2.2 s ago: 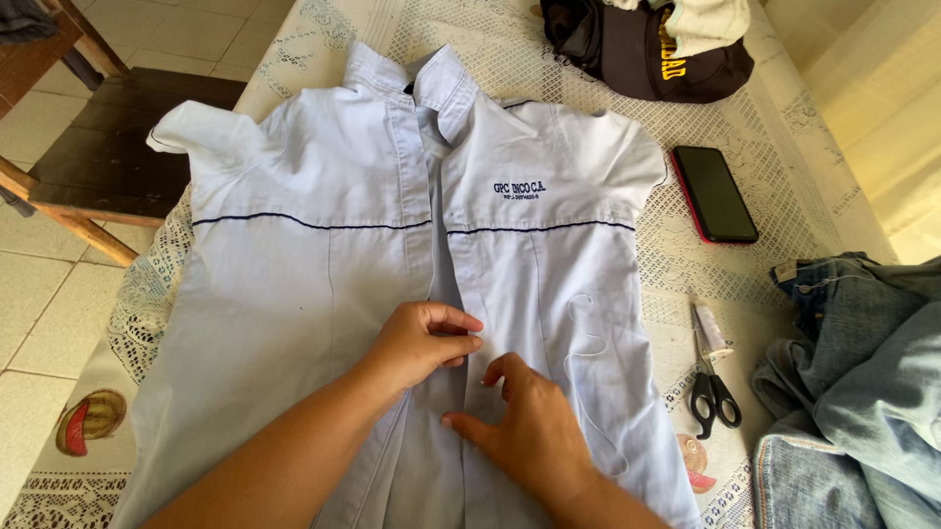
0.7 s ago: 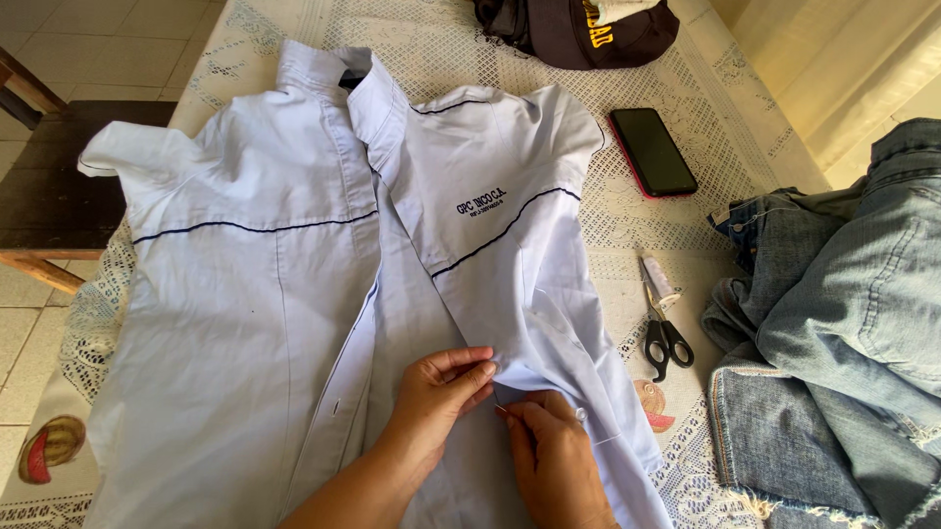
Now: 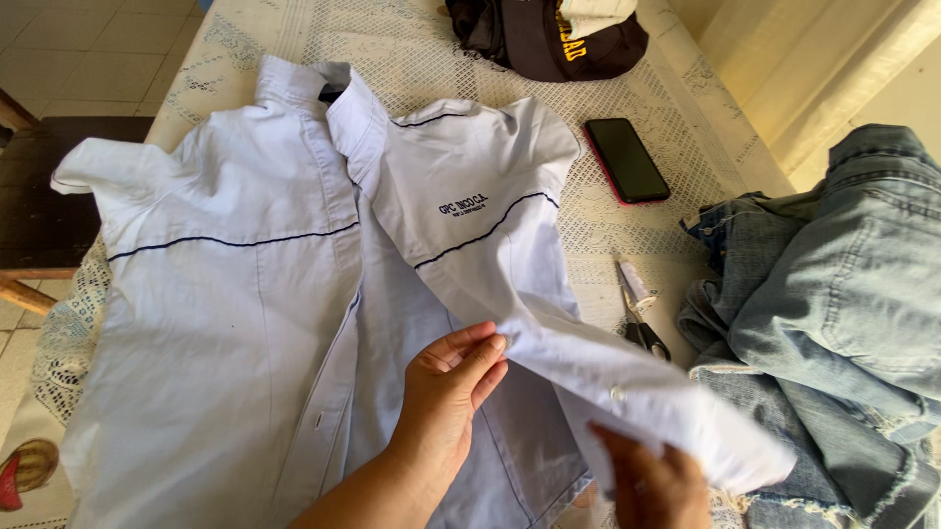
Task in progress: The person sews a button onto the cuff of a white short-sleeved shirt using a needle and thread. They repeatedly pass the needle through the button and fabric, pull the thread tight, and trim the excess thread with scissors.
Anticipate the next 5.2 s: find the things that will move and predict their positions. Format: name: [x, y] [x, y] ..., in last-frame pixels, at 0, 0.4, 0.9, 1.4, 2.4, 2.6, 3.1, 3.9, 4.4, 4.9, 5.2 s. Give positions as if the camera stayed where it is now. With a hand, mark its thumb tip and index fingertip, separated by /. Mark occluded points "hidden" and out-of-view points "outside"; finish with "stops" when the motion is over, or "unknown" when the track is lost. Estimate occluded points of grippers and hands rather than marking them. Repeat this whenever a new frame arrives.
white short-sleeved shirt: [353, 316] [357, 315] [352, 282] [344, 270] stops
sewing needle with white thread: hidden hidden hidden hidden [481, 300] [482, 303] [475, 306] [475, 309] [503, 317] [480, 348] [490, 339]
left hand: [495, 342]/[494, 329] [479, 311]/[476, 303] [467, 302]/[466, 292] [456, 299]/[459, 286] [461, 300]/[462, 285] [462, 301]/[463, 285] [465, 302]/[467, 288] [467, 306]/[465, 293] stops
right hand: [613, 441]/[602, 422] [626, 313]/[605, 320] [516, 351]/[503, 344] [573, 307]/[559, 301] [490, 299]/[483, 306] [484, 299]/[480, 305] [479, 303]/[475, 309] [478, 305]/[475, 313] [512, 311]/[493, 322] [483, 357]/[476, 352] [486, 345]/[492, 341]

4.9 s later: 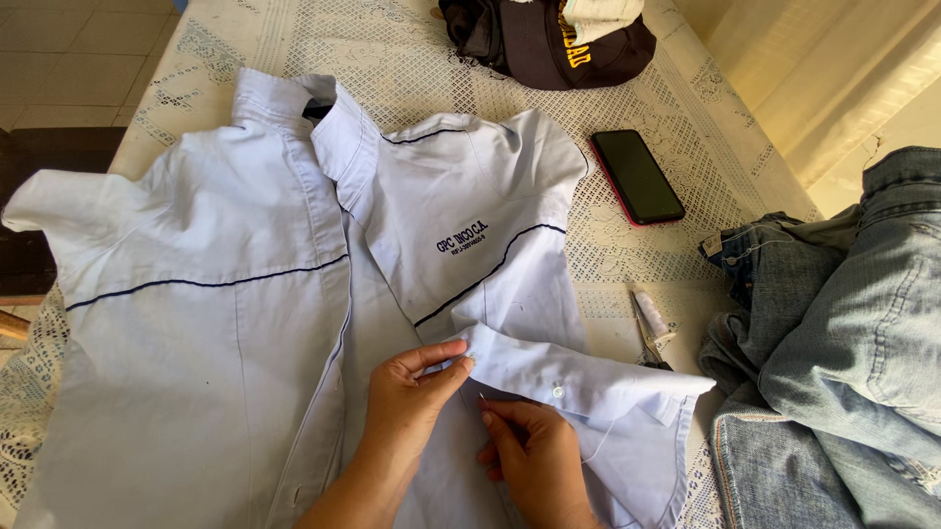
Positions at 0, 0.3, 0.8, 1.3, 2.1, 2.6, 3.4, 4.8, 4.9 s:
white short-sleeved shirt: [335, 331] [334, 328] [333, 324] [335, 324] [331, 323] [332, 325] [335, 334] [313, 360] [312, 358]
sewing needle with white thread: [484, 401] [495, 392] [483, 383] [488, 384] hidden hidden hidden [455, 386] [454, 388]
left hand: [468, 364]/[464, 346] [468, 366]/[466, 349] [473, 366]/[472, 349] [473, 368]/[473, 351] [471, 372]/[471, 359] [473, 371]/[473, 358] [456, 365]/[455, 352] [458, 382]/[459, 364] [460, 383]/[459, 368]
right hand: [489, 419]/[480, 409] [491, 406]/[498, 399] [490, 387]/[494, 386] [496, 386]/[493, 385] [494, 384]/[486, 377] [497, 378]/[491, 370] [561, 415]/[585, 397] [457, 391]/[456, 380] [458, 390]/[457, 383]

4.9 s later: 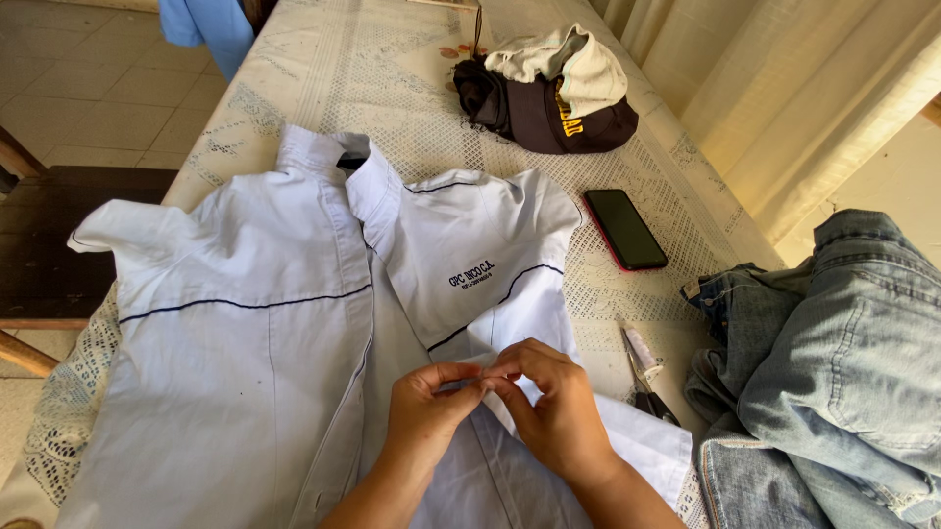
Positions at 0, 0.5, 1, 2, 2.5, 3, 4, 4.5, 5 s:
white short-sleeved shirt: [363, 353] [365, 358] [363, 360] [366, 357] [366, 356] [380, 303] [368, 347] [357, 365] [355, 363]
sewing needle with white thread: [487, 376] [744, 346] [496, 389] [723, 369] [650, 394] [607, 400] [536, 410] [524, 421] [525, 430]
left hand: [483, 384]/[481, 373] [481, 385]/[478, 371] [488, 389]/[485, 374] [487, 386]/[484, 372] [482, 386]/[480, 372] [468, 371]/[467, 367] [483, 347]/[478, 334] [487, 354]/[482, 337] [482, 358]/[476, 342]
right hand: [490, 378]/[490, 372] [755, 345]/[753, 320] [497, 413]/[509, 394] [739, 373]/[745, 373] [656, 408]/[650, 395] [547, 372]/[532, 345] [552, 415]/[542, 383] [539, 426]/[531, 409] [530, 433]/[526, 406]

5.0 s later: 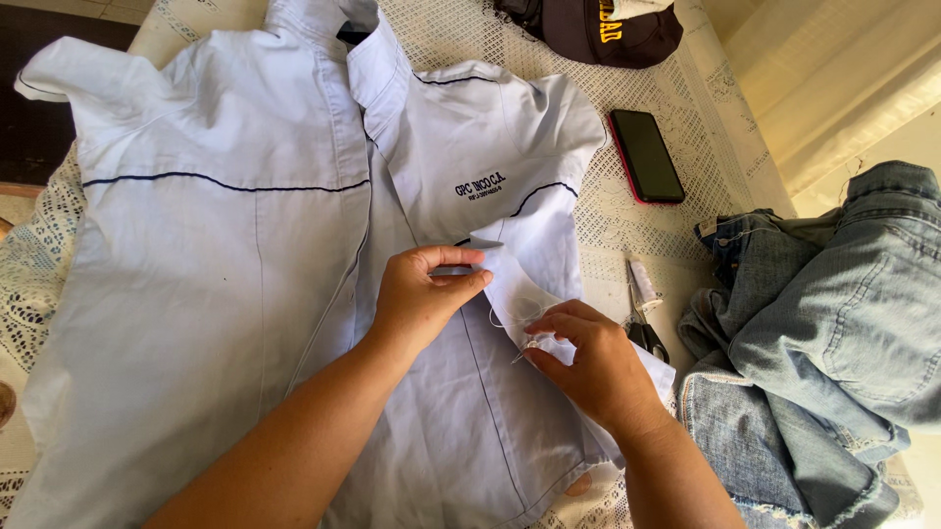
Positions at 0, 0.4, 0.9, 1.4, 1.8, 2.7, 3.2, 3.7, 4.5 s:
white short-sleeved shirt: [350, 267] [345, 269] [345, 256] [351, 250] [349, 254] [356, 250] [355, 251] [354, 249] [354, 241]
sewing needle with white thread: [523, 353] [515, 346] [520, 351] [522, 340] [523, 346] [541, 274] [504, 273] [499, 274] [492, 275]
right hand: [527, 356]/[527, 330] [522, 354]/[522, 337] [523, 364]/[527, 337] [525, 361]/[529, 333] [531, 352]/[535, 343] [565, 283]/[561, 274] [520, 282]/[520, 274] [512, 284]/[512, 274] [497, 286]/[498, 275]

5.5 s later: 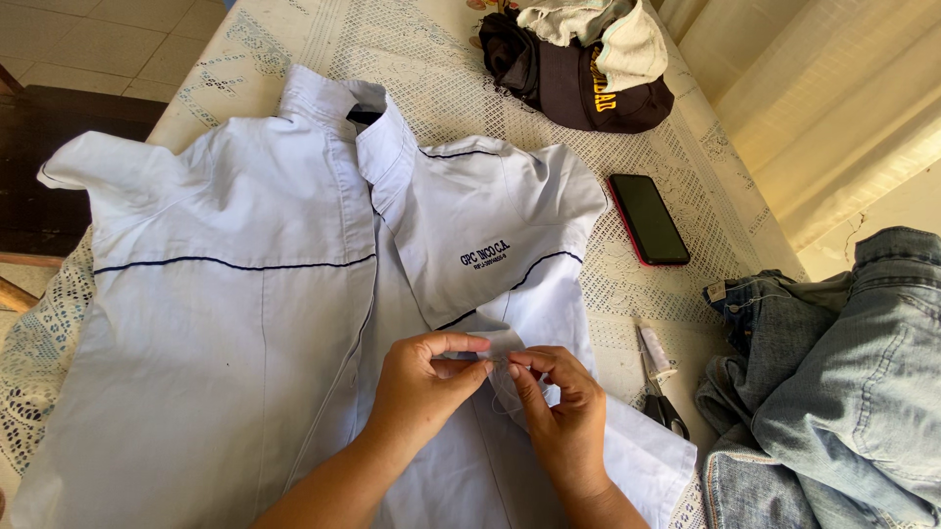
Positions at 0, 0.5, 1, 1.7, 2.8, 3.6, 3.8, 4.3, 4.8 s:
sewing needle with white thread: [506, 360] [525, 359] [535, 358] [524, 352] [491, 366] [499, 372] [498, 372] [497, 374] [494, 359]
right hand: [511, 369]/[514, 361] [534, 366]/[536, 360] [552, 359]/[546, 354] [543, 347]/[531, 349] [491, 378]/[496, 372] [506, 381]/[508, 377] [505, 382]/[509, 377] [502, 385]/[508, 381] [501, 367]/[501, 354]

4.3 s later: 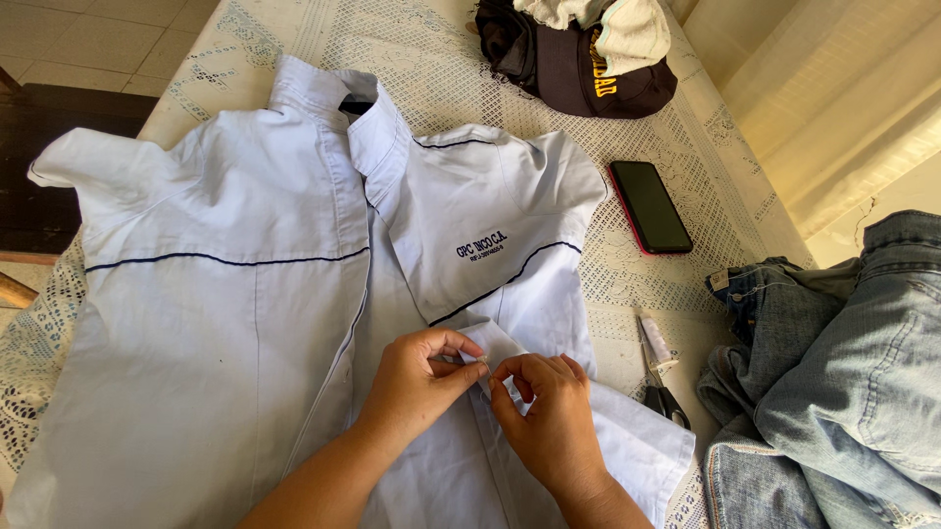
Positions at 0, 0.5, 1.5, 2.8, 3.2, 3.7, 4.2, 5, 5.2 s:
sewing needle with white thread: [490, 373] [486, 358] [479, 347] [476, 355] [475, 356] [474, 359] [475, 359] [480, 370] [478, 370]
left hand: [482, 369]/[477, 356] [484, 366]/[478, 359] [473, 354]/[476, 343] [468, 359]/[470, 341] [468, 360]/[470, 343] [466, 352]/[468, 343] [466, 355]/[465, 348] stops
right hand: [494, 384]/[501, 380] [493, 366]/[493, 352] [487, 353]/[491, 351] [480, 366]/[480, 348] [478, 370]/[478, 347] [477, 373]/[475, 347] [478, 372]/[486, 364] [488, 378]/[491, 373] [487, 378]/[490, 373]

